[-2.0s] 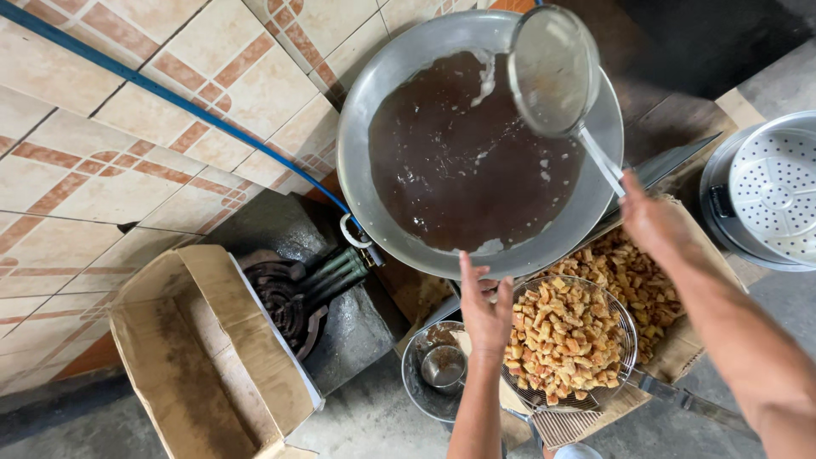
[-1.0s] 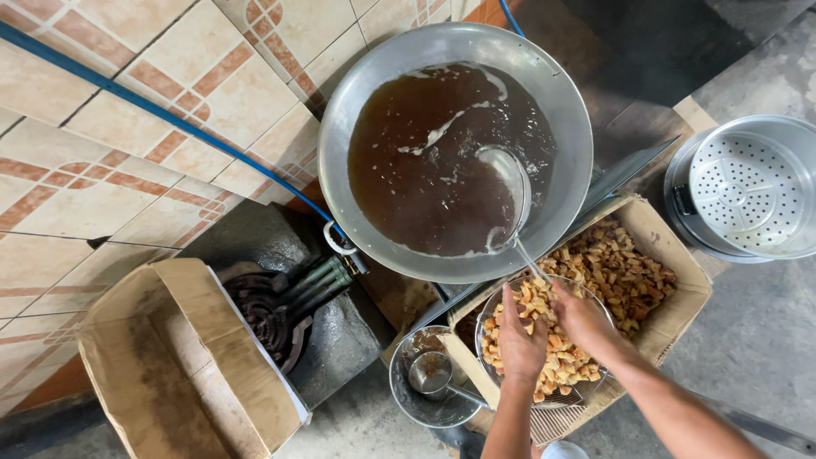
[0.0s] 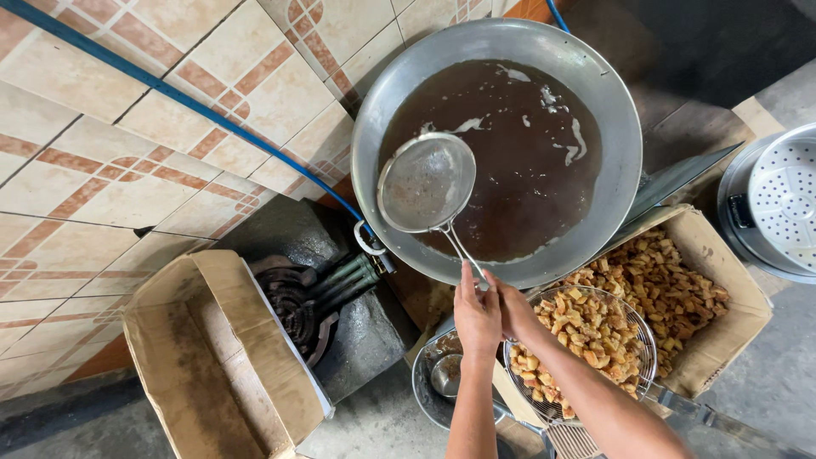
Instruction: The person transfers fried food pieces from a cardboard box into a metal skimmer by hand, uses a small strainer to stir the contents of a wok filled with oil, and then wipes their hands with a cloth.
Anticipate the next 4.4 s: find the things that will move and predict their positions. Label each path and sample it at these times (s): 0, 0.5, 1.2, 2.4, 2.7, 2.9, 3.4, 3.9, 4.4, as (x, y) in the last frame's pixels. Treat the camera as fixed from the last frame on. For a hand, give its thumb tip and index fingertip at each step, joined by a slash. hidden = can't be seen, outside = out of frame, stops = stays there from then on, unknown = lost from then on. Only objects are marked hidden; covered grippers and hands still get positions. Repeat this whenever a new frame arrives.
small metal mesh strainer: (427, 184) (546, 76) (545, 88) (444, 210) (453, 222) (484, 203) (632, 92) (550, 172) (458, 214)
left hand: (491, 290)/(464, 261) (526, 255)/(498, 222) (555, 222)/(530, 183) (509, 314)/(501, 314) (529, 332)/(523, 332) (542, 336)/(535, 335) (567, 318)/(558, 320) (567, 299)/(559, 300) (501, 332)/(495, 333)
right hand: (493, 274)/(475, 292) (597, 217)/(606, 188) (600, 188)/(604, 164) (526, 317)/(522, 291) (544, 332)/(538, 304) (568, 333)/(566, 297) (685, 229)/(694, 201) (612, 281)/(613, 260) (514, 315)/(518, 294)

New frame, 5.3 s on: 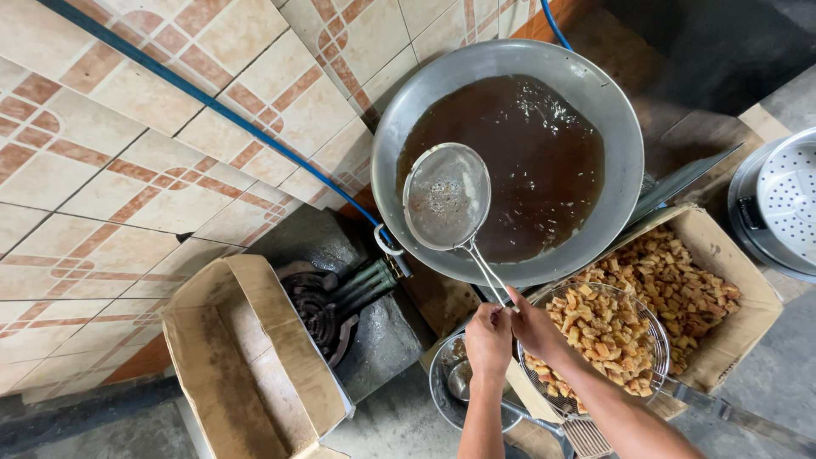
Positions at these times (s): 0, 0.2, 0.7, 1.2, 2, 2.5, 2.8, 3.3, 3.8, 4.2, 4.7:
small metal mesh strainer: (446, 196) (454, 197) (453, 199) (461, 214) (458, 260) (433, 400) (450, 438) (473, 393) stops
left hand: (507, 310)/(501, 312) (505, 311)/(501, 311) (509, 308)/(504, 310) (520, 322)/(508, 314) (530, 370)/(515, 357) outside outside (534, 448)/(529, 444) (525, 441)/(513, 432) outside outside
right hand: (514, 313)/(508, 285) (516, 311)/(514, 284) (519, 316)/(518, 290) (525, 338)/(520, 303) (541, 382)/(533, 350) outside outside (552, 458)/(544, 437) (536, 431)/(533, 408) outside/(490, 458) outside

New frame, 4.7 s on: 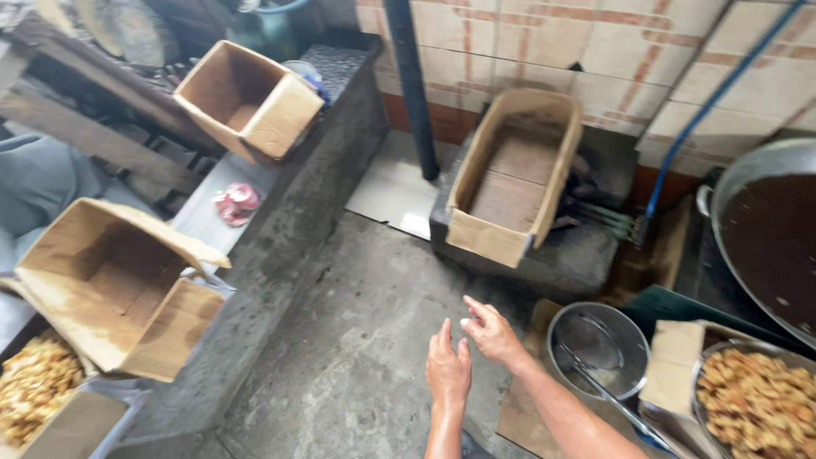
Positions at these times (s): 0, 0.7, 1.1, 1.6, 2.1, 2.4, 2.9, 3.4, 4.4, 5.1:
pink and white striped cloth: (236, 204) (236, 204) (236, 204) (236, 204) (240, 211) (251, 190) (303, 213) (385, 227) outside outside
left hand: (464, 341)/(446, 321) (319, 283)/(298, 270) (280, 257)/(263, 248) (265, 233)/(252, 227) (251, 225)/(248, 212) (244, 194)/(256, 186) (315, 207)/(339, 204) (399, 242)/(407, 224) outside outside
right hand: (465, 325)/(468, 300) (345, 260)/(347, 242) (299, 231)/(303, 220) (277, 227)/(279, 216) (257, 203)/(261, 209) (270, 199)/(266, 203) (328, 196)/(316, 201) (402, 243)/(377, 237) outside outside

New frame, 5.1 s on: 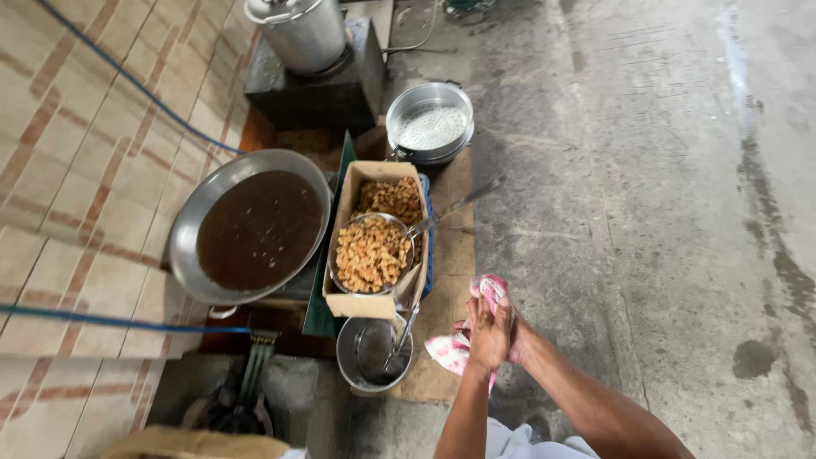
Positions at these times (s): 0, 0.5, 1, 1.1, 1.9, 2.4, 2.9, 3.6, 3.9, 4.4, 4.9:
pink and white striped cloth: (474, 319) (498, 222) (491, 184) (481, 180) (473, 133) (460, 164) (451, 206) (480, 195) (451, 206) (506, 179) (458, 207)
left hand: (504, 302)/(485, 289) (480, 212)/(469, 210) (491, 168)/(478, 170) (493, 161)/(485, 162) (489, 159)/(487, 153) (465, 213)/(469, 217) (461, 220)/(464, 220) (464, 219)/(468, 226) stops
right hand: (497, 292)/(470, 298) (494, 214)/(473, 218) (493, 183)/(481, 188) (493, 176)/(481, 183) (468, 124)/(460, 137) (460, 170)/(457, 179) (466, 200)/(466, 204) (487, 193)/(484, 196) (457, 206)/(450, 202) (514, 179)/(510, 181) (465, 205)/(464, 208)

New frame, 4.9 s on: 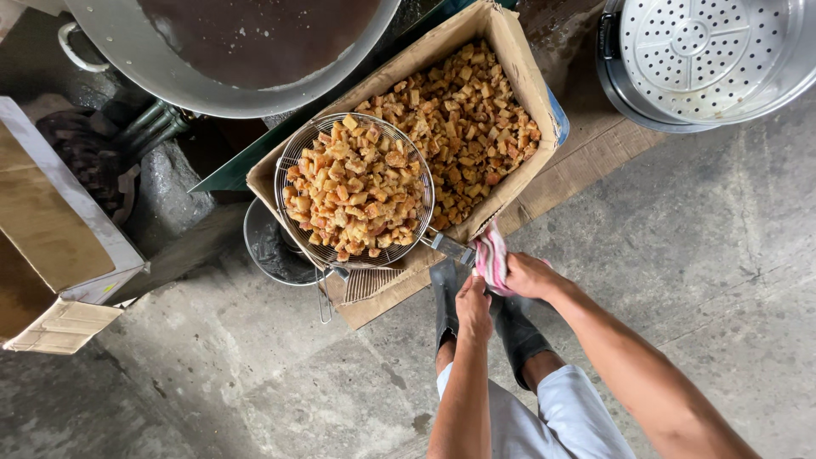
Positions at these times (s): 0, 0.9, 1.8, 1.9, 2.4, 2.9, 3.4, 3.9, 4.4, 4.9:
pink and white striped cloth: (491, 259) (543, 283) (597, 313) (631, 322) (572, 270) (585, 291) (681, 310) (728, 449) outside outside
left hand: (478, 272)/(484, 267) (479, 273)/(479, 272) (478, 311)/(485, 296) (489, 312)/(490, 292) (607, 295)/(596, 252) (599, 286)/(588, 254) (659, 380)/(653, 388) outside outside outside
right hand: (499, 276)/(497, 268) (553, 302)/(547, 298) (609, 326)/(606, 324) (628, 315)/(624, 304) (590, 265)/(562, 236) (603, 261)/(571, 234) (687, 288)/(634, 278) (813, 349)/(766, 318) outside outside

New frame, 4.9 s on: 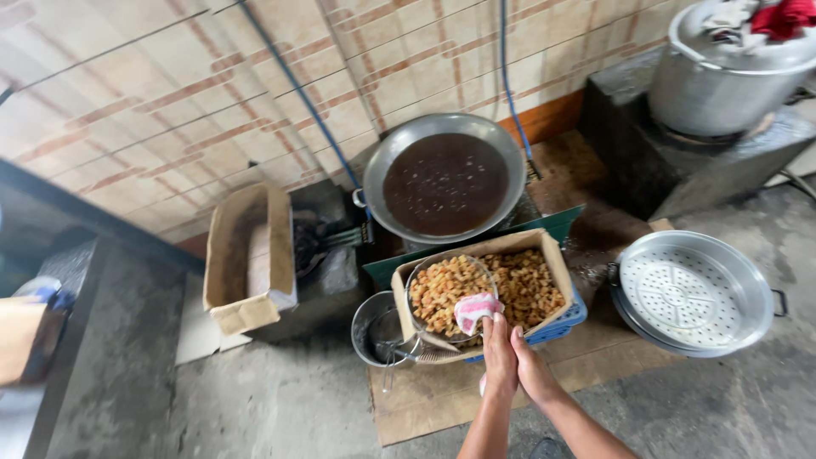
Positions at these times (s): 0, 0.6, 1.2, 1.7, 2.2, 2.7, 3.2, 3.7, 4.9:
pink and white striped cloth: (478, 312) (377, 371) (237, 441) (162, 424) (141, 429) outside outside outside outside
left hand: (497, 317)/(507, 321) (375, 402)/(380, 372) (179, 436)/(177, 427) (157, 422)/(160, 413) (77, 435)/(67, 436) outside outside outside outside
right hand: (519, 331)/(495, 324) (362, 303)/(351, 305) (203, 435)/(207, 443) (128, 406)/(142, 417) (98, 415)/(107, 435) outside outside outside outside

